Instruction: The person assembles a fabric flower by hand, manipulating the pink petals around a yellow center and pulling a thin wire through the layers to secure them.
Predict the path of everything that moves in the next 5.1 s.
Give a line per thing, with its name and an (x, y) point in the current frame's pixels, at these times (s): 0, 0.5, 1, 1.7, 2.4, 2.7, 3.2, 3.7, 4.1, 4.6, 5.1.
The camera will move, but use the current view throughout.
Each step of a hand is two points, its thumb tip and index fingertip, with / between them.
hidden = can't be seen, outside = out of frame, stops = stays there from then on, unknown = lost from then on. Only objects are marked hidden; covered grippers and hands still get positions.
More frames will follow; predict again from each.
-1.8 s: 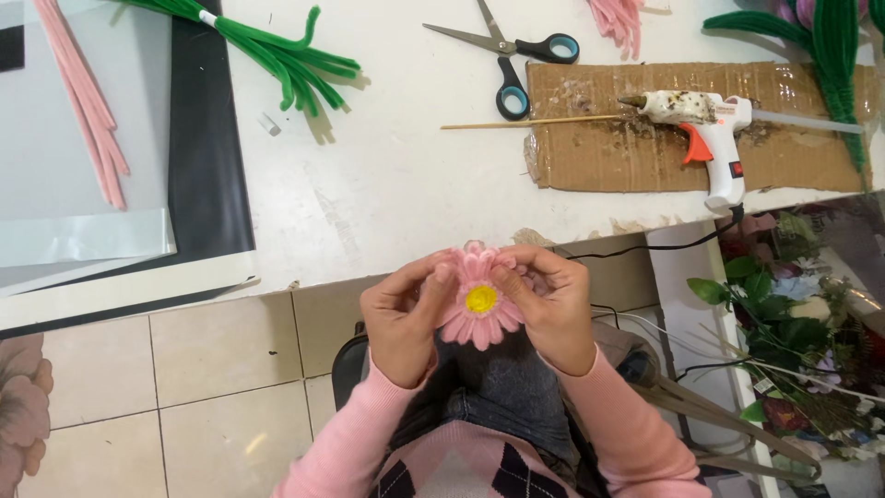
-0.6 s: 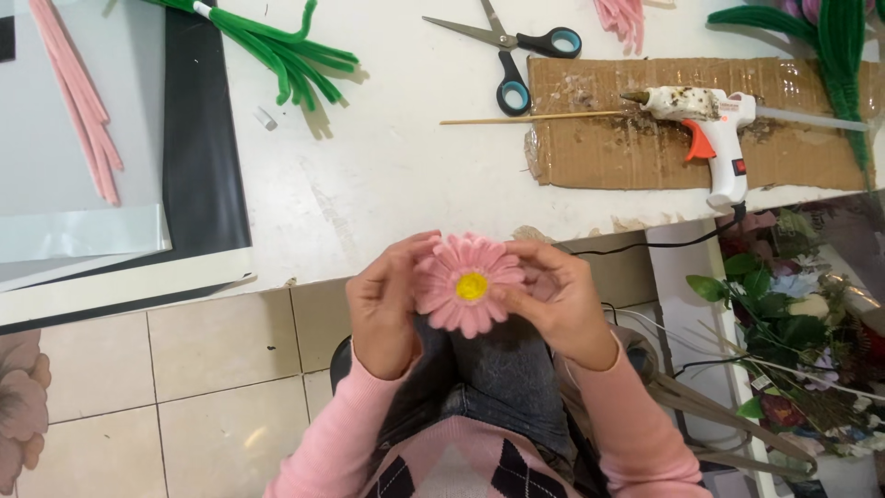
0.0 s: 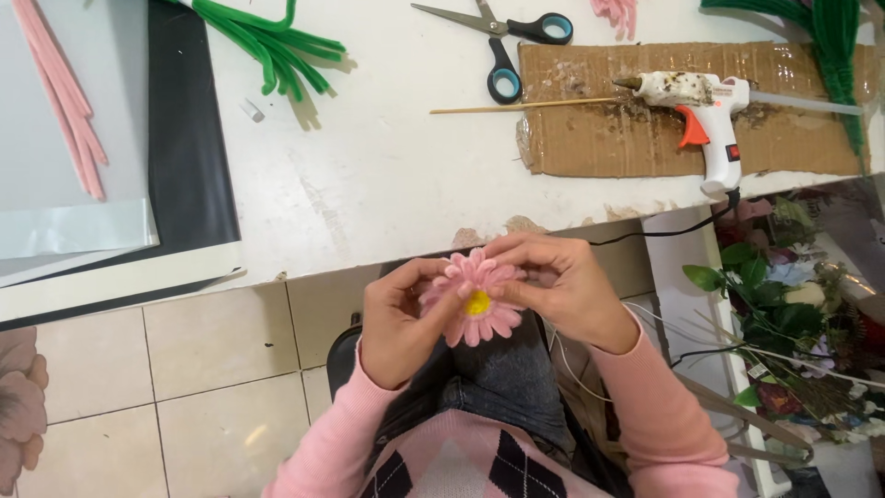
pink flower with yellow center: (474, 299) (476, 300) (472, 295) (466, 319) (469, 306) (472, 301) (478, 317) (476, 311) (475, 310) (469, 301) (480, 301)
left hand: (474, 283)/(459, 268) (485, 291)/(469, 281) (481, 284)/(464, 273) (474, 313)/(461, 289) (468, 307)/(459, 277) (468, 301)/(444, 259) (483, 308)/(453, 263) (476, 302)/(438, 266) (483, 306)/(448, 260) (470, 289)/(432, 258) (484, 293)/(441, 254)
right hand: (488, 291)/(486, 269) (478, 276)/(478, 268) (483, 269)/(486, 257) (492, 278)/(491, 285) (491, 276)/(488, 275) (492, 270)/(489, 278) (483, 286)/(484, 291) (502, 262)/(485, 267) (491, 268)/(485, 272) (488, 274)/(472, 282) (484, 265)/(492, 268)

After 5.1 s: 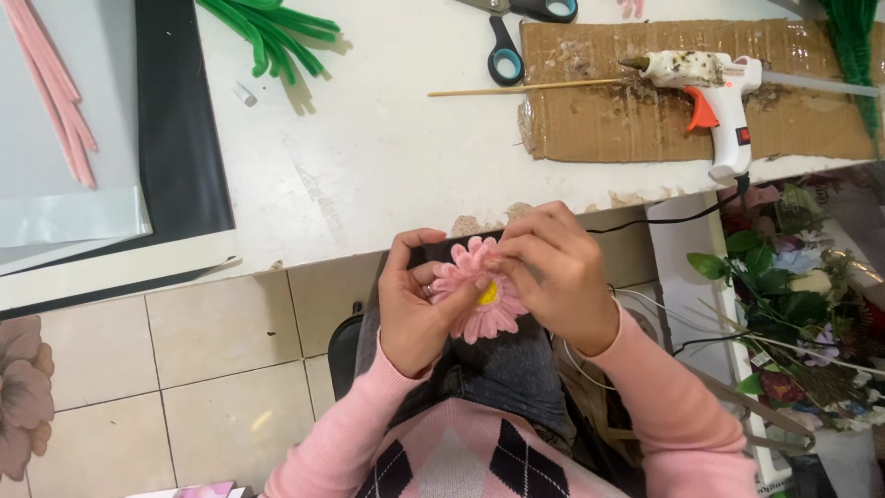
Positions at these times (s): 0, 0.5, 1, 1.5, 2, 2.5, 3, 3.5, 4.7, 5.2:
pink flower with yellow center: (481, 290) (481, 294) (479, 300) (477, 298) (475, 292) (479, 291) (479, 291) (475, 313) stops
left hand: (485, 282)/(441, 242) (477, 287)/(434, 245) (482, 294)/(440, 246) (480, 293)/(432, 244) (481, 278)/(434, 239) (477, 280)/(426, 248) (487, 287)/(429, 235) (475, 307)/(440, 239) stops
right hand: (485, 253)/(494, 256) (517, 227)/(503, 225) (497, 264)/(500, 267) (504, 269)/(498, 264) (487, 258)/(492, 261) (521, 229)/(517, 226) (501, 255)/(499, 253) (502, 278)/(506, 287) (498, 289)/(490, 293) (496, 283)/(490, 287)

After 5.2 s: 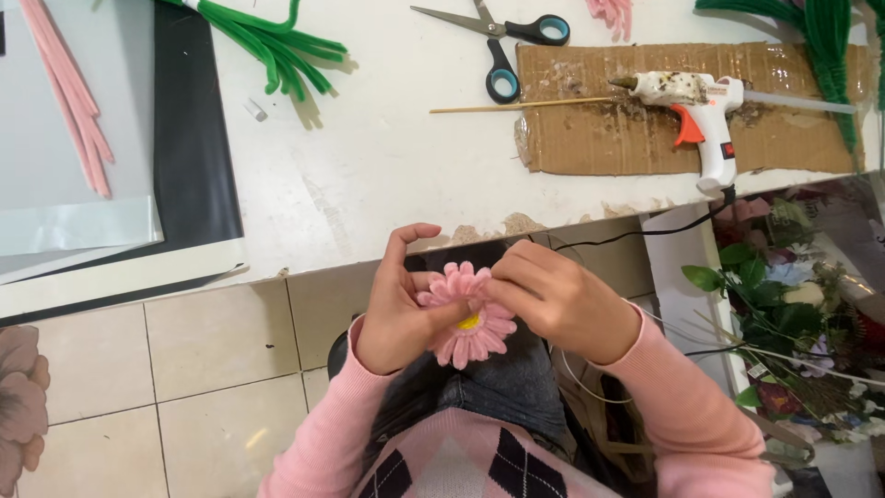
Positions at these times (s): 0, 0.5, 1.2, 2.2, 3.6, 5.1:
pink flower with yellow center: (467, 315) (464, 295) (473, 294) (469, 320) (466, 284) (465, 291)
left hand: (474, 307)/(439, 238) (469, 292)/(421, 237) (486, 287)/(439, 245) (479, 315)/(439, 247) (483, 285)/(437, 249) (486, 294)/(437, 256)
right hand: (492, 287)/(487, 292) (497, 273)/(504, 252) (492, 256)/(487, 264) (515, 275)/(502, 279) (486, 259)/(495, 260) (488, 252)/(492, 263)

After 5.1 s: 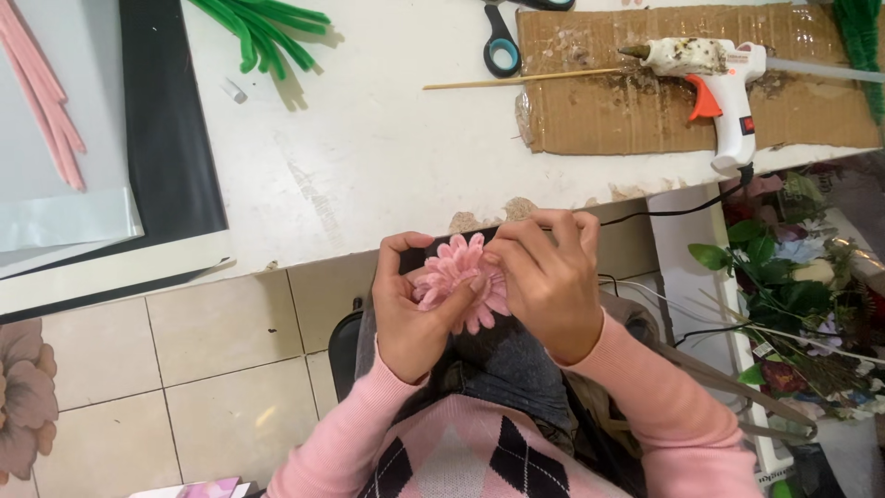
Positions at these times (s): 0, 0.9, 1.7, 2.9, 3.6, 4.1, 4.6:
left hand: (486, 286)/(433, 246) (480, 289)/(450, 239) (463, 271)/(423, 239) (493, 283)/(443, 246) (489, 280)/(428, 237) (467, 273)/(412, 246) (455, 264)/(403, 249)
right hand: (488, 242)/(492, 254) (486, 263)/(500, 266) (497, 248)/(504, 229) (496, 235)/(500, 251) (476, 259)/(496, 252) (541, 214)/(533, 228) (532, 244)/(515, 219)

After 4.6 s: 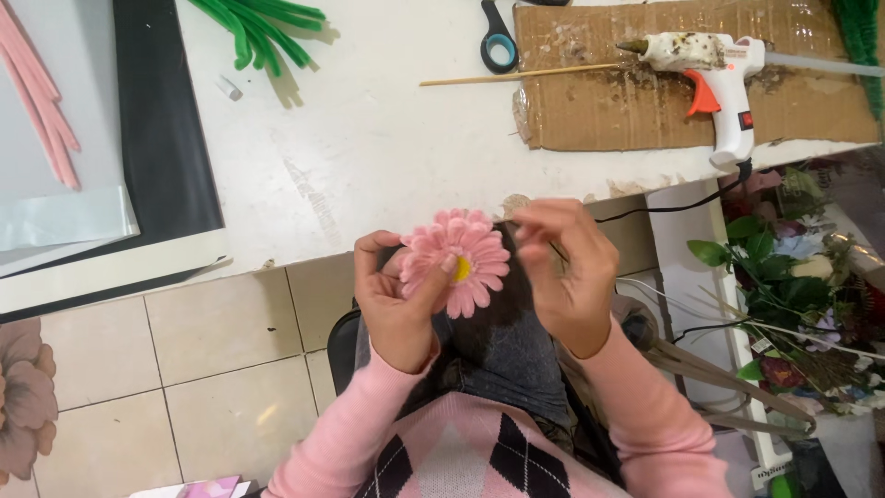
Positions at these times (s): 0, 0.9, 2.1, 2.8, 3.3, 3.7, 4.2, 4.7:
pink flower with yellow center: (456, 264) (490, 253) (453, 182) (458, 204) (464, 231) (465, 276) (471, 289) (477, 289)
left hand: (452, 262)/(399, 247) (396, 239)/(412, 234) (443, 164)/(439, 130) (464, 187)/(458, 172) (480, 236)/(471, 208) (491, 277)/(486, 266) (486, 284)/(484, 271) (492, 279)/(494, 279)
right hand: (527, 241)/(510, 216) (492, 284)/(544, 209) (468, 166)/(479, 135) (477, 171)/(478, 173) (469, 212)/(477, 214) (491, 255)/(501, 261) (498, 271)/(497, 274) (499, 269)/(509, 270)

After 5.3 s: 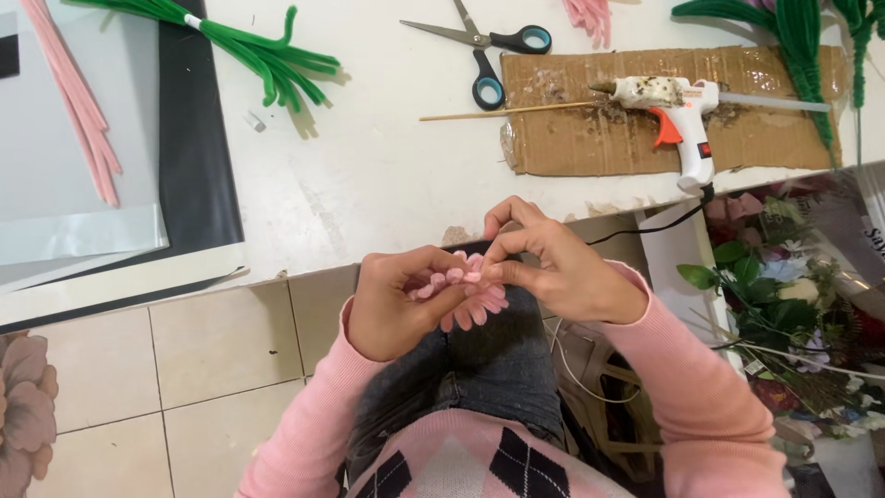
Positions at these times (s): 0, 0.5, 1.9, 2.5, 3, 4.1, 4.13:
pink flower with yellow center: (463, 289) (459, 286) (447, 300) (452, 272) (451, 275) (445, 261) (445, 261)
left hand: (475, 283)/(469, 283) (476, 282)/(462, 252) (468, 301)/(457, 272) (464, 264)/(460, 253) (474, 272)/(465, 262) (465, 261)/(438, 243) (465, 261)/(438, 243)
right hand: (483, 272)/(497, 288) (488, 263)/(495, 250) (480, 266)/(485, 286) (484, 262)/(488, 263) (490, 267)/(493, 281) (480, 244)/(486, 245) (481, 244)/(486, 246)

